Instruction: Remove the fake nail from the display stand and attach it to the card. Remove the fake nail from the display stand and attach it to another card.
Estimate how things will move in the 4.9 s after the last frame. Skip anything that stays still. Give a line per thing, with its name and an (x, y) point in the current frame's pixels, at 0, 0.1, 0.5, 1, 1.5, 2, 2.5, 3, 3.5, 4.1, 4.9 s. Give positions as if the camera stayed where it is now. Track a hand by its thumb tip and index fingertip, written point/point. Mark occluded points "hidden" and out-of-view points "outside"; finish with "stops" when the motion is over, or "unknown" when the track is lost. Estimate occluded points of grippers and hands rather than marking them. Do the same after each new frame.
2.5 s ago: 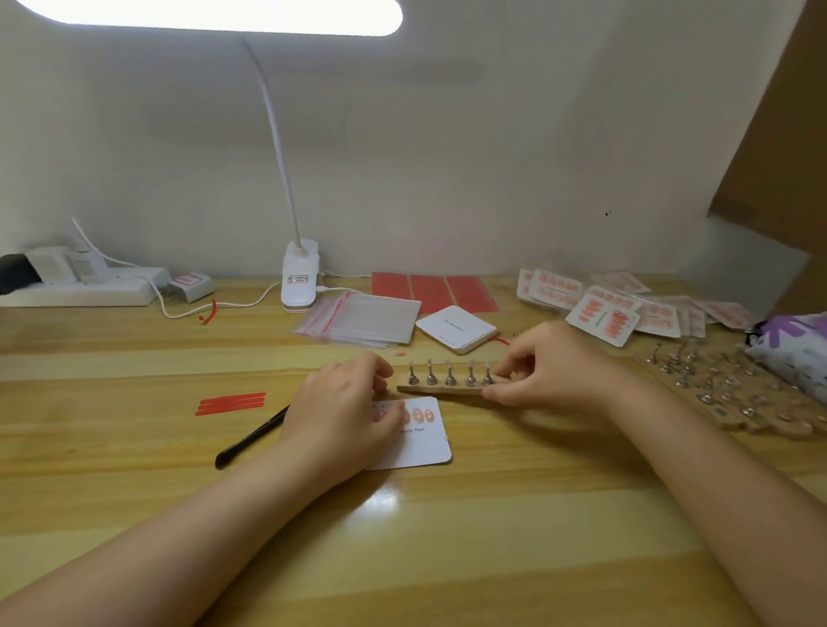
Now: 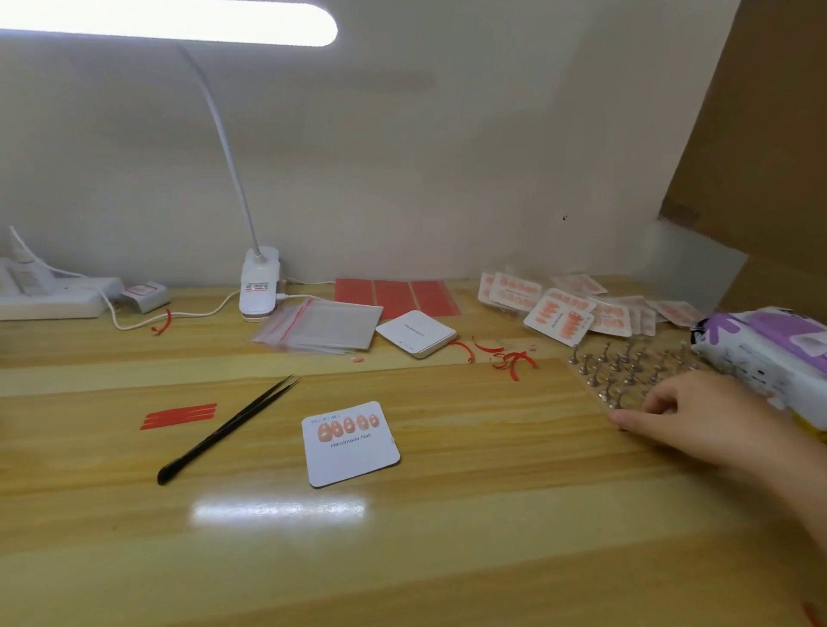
wooden stand with pink fake nails: hidden hidden hidden hidden hidden outside outside outside (108, 321) (347, 363) (344, 387)
pink fake nail: hidden hidden hidden hidden hidden hidden hidden hidden (65, 311) (316, 343) (313, 370)
right hand: (599, 413)/(638, 436) (600, 414)/(637, 434) (590, 382)/(627, 402) (592, 393)/(624, 363) (511, 364)/(530, 342) (237, 361)/(249, 348) (139, 425)/(138, 421) (152, 408)/(151, 405) (325, 356)/(316, 353) (391, 370)/(401, 341) (394, 368)/(389, 372)

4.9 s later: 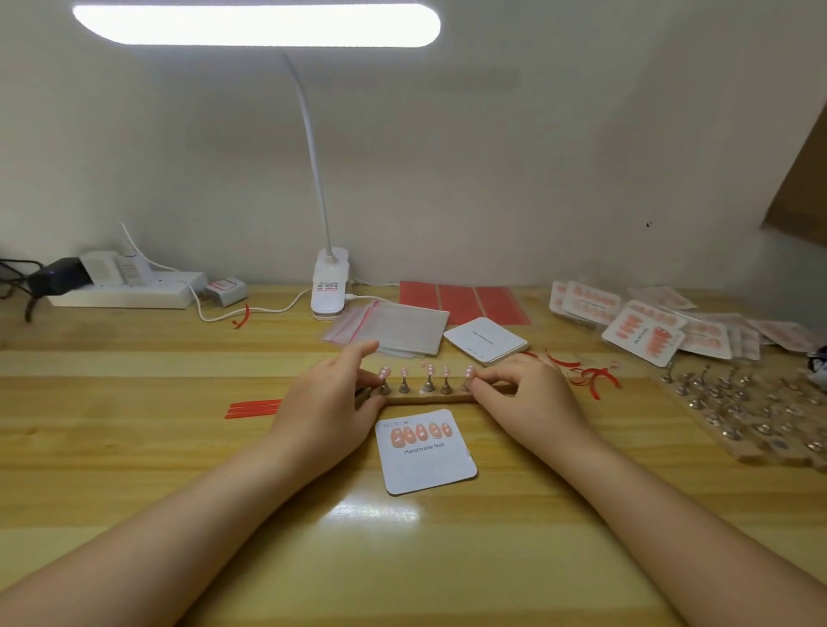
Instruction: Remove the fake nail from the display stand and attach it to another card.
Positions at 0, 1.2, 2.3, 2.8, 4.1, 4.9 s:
white Handmade Nail card: (425, 450) (425, 450) (425, 450) (425, 450) (439, 413) (437, 432)
pink fake nail: (385, 371) hidden (385, 372) (385, 372) hidden (380, 410)
left hand: (387, 389)/(379, 328) (430, 402)/(420, 346) (407, 376)/(377, 314) (387, 367)/(358, 307) (400, 370)/(394, 368) (385, 374)/(372, 373)
right hand: (467, 375)/(461, 378) (439, 397)/(433, 397) (471, 381)/(466, 378) (461, 383)/(480, 364) (423, 448)/(438, 367) (432, 435)/(437, 388)

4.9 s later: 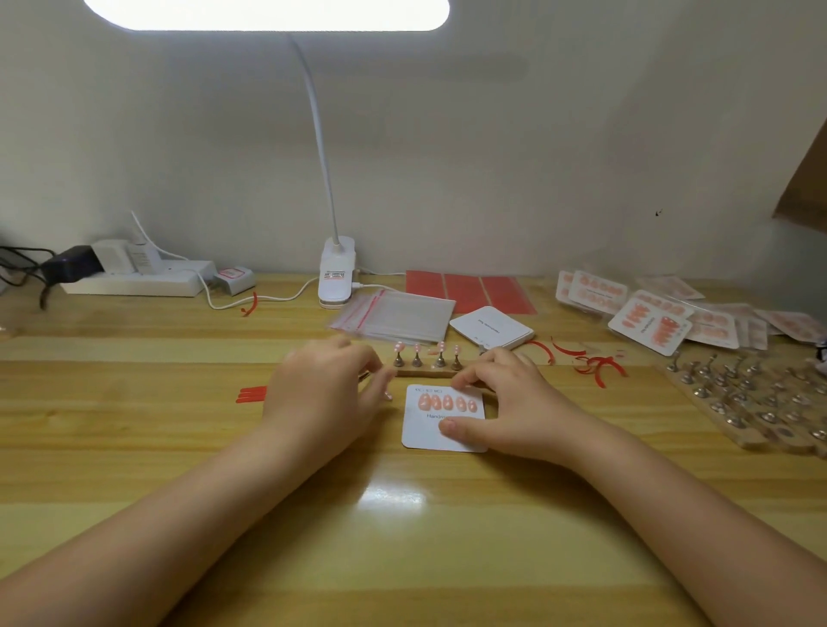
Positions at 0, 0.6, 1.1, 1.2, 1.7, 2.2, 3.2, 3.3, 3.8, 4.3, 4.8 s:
clear sheet with red tape strips: (253, 394) (295, 375) (321, 297) (359, 305) (416, 327) (425, 322) (262, 371) (260, 374) (244, 377) stops
red adhesive tape strip: hidden hidden hidden hidden (429, 327) (436, 319) (406, 330) (412, 329) (413, 348) (405, 360) (415, 382)
left hand: (392, 360)/(380, 360) (320, 373)/(271, 391) (330, 323)/(311, 274) (357, 334)/(351, 272) (401, 366)/(406, 299) (400, 356)/(402, 291) (273, 343)/(212, 363) (273, 341)/(221, 359) (405, 351)/(406, 314) (398, 358)/(395, 326) (409, 380)/(406, 346)
right hand: (438, 421)/(443, 375) (441, 402)/(446, 379) (454, 343)/(447, 336) (457, 319)/(446, 298) (437, 326)/(434, 290) (442, 322)/(441, 296) (452, 345)/(431, 327) (455, 352)/(430, 336) (443, 370)/(413, 357) (464, 449)/(487, 407) (461, 457)/(446, 379)

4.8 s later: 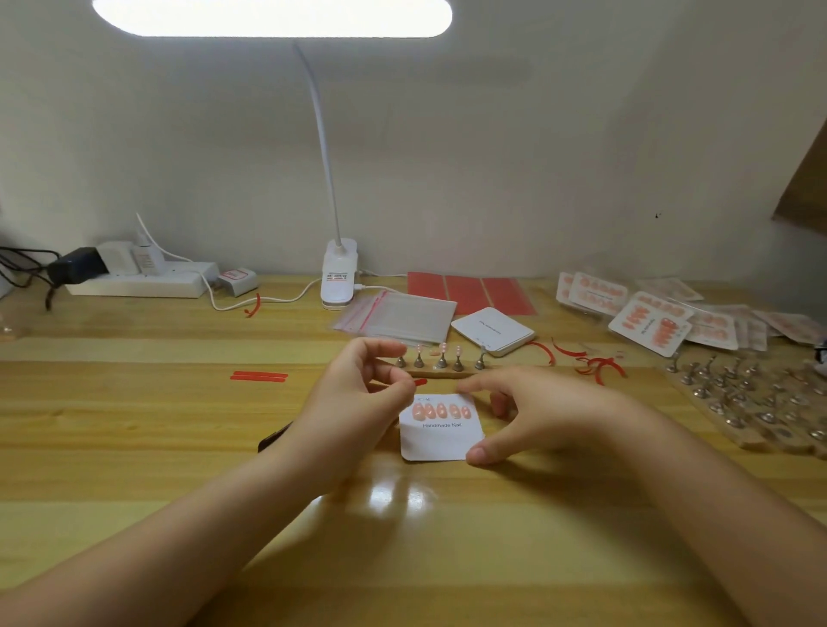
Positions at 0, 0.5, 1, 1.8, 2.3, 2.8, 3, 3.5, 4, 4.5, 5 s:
white Handmade Nail card: (441, 427) (429, 390) (401, 301) (404, 294) (404, 304) (398, 303) (398, 304) (395, 304) (397, 305) (408, 284) (418, 271)
red adhesive tape strip: (417, 383) (423, 381) (391, 297) (397, 305) (403, 317) (402, 337) (402, 337) (400, 333) (378, 340) (411, 311) (420, 302)
left hand: (411, 381)/(408, 347) (418, 386)/(412, 346) (388, 302)/(379, 251) (401, 307)/(392, 263) (401, 317)/(400, 272) (415, 336)/(409, 286) (413, 336)/(404, 288) (410, 330)/(396, 289) (421, 334)/(400, 289) (417, 316)/(373, 258) (401, 304)/(366, 251)
right hand: (463, 457)/(447, 380) (440, 429)/(440, 337) (438, 338)/(426, 331) (456, 341)/(468, 375) (449, 324)/(430, 325) (437, 322)/(416, 321) (438, 321)/(416, 320) (432, 324)/(414, 323) (420, 335)/(412, 322) (439, 315)/(434, 300) (456, 304)/(452, 287)

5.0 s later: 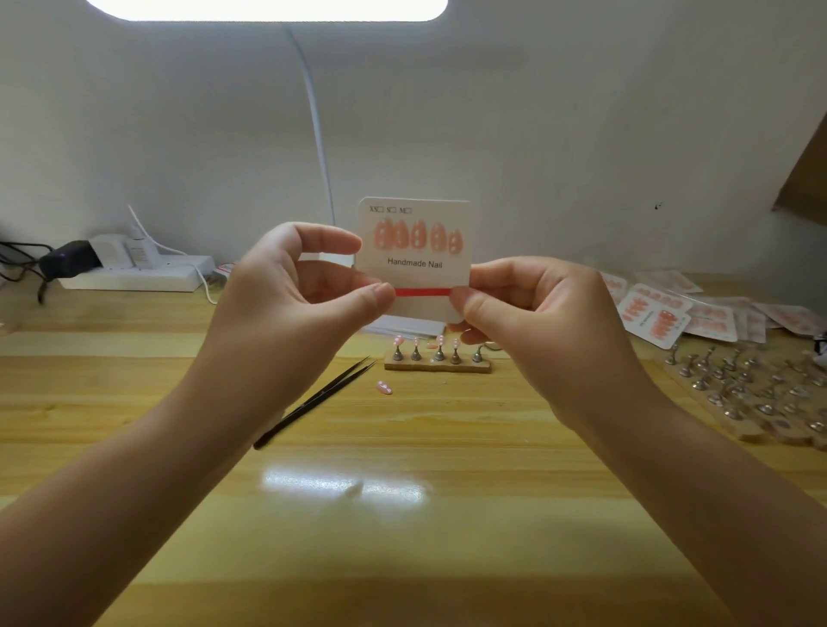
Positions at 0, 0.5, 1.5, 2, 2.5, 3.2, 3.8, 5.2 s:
white Handmade Nail card: (413, 261) (408, 268) (413, 284) (399, 288) (397, 292) (408, 292) (410, 302) (414, 296)
red adhesive tape strip: (416, 292) (409, 297) (411, 310) (361, 311) (396, 317) (406, 326) (414, 334) hidden
left hand: (396, 294)/(361, 241) (382, 294)/(345, 255) (387, 303)/(364, 250) (416, 317)/(367, 244) (371, 306)/(336, 235) (424, 322)/(402, 239) (412, 330)/(398, 265) (414, 330)/(414, 294)
right hand: (452, 295)/(449, 277) (440, 303)/(435, 284) (434, 315)/(440, 307) (423, 325)/(421, 316) (433, 341)/(421, 326) (413, 338)/(398, 304) (412, 348)/(393, 320) (408, 347)/(387, 310)

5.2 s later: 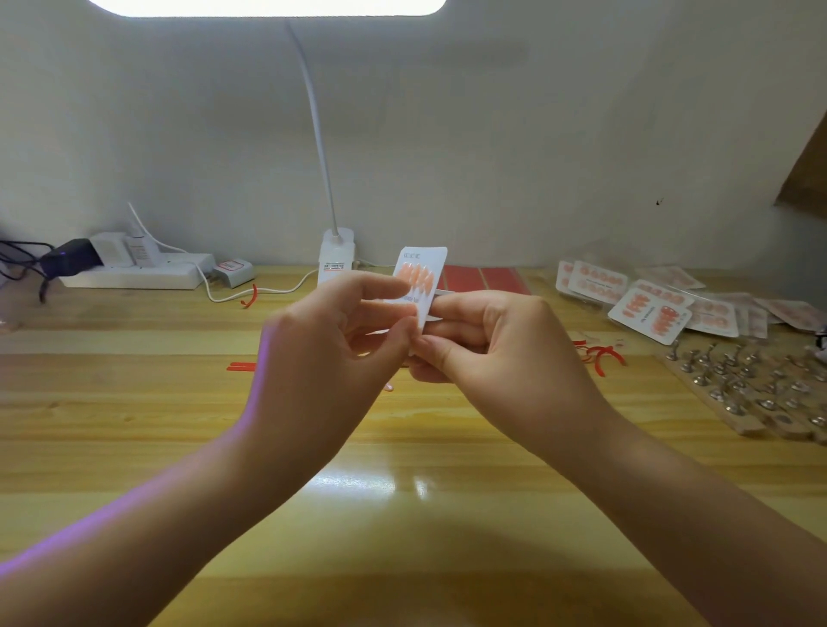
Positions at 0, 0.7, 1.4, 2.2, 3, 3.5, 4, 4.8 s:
white Handmade Nail card: (415, 292) (417, 294) (414, 291) (403, 300) (415, 295) (409, 299) (409, 303) (398, 305)
red adhesive tape strip: hidden hidden hidden (408, 327) hidden hidden hidden (369, 338)
left hand: (415, 326)/(415, 289) (412, 325)/(411, 273) (419, 326)/(400, 292) (399, 318)/(366, 296) (423, 327)/(408, 271) (424, 331)/(418, 276) (412, 332)/(407, 290) (423, 331)/(425, 271)
right hand: (408, 343)/(387, 306) (405, 341)/(396, 297) (407, 338)/(392, 311) (411, 345)/(406, 310) (413, 340)/(402, 307) (419, 343)/(398, 316) (417, 344)/(396, 314) (425, 347)/(403, 320)

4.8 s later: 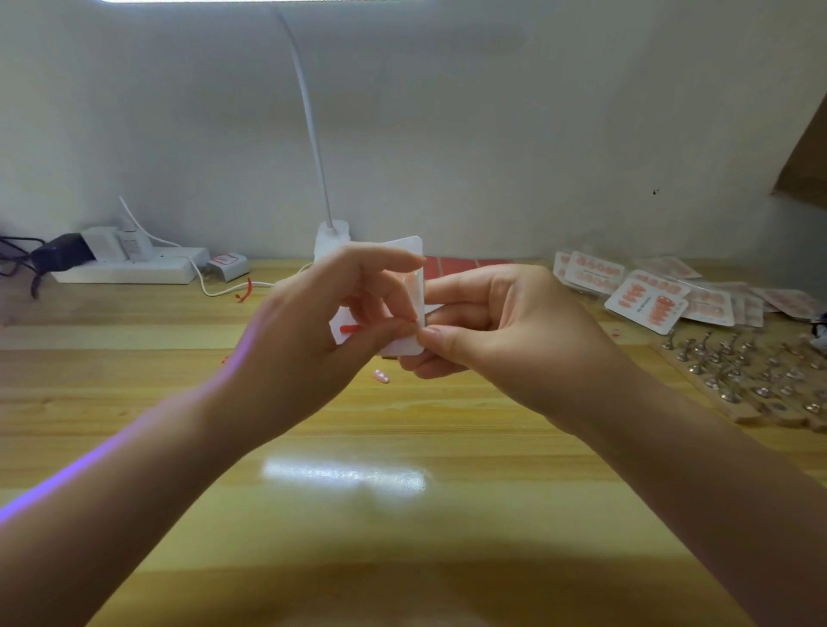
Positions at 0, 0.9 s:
red adhesive tape strip: (362, 328) (389, 326)
right hand: (419, 337)/(396, 309) (426, 340)/(414, 312)

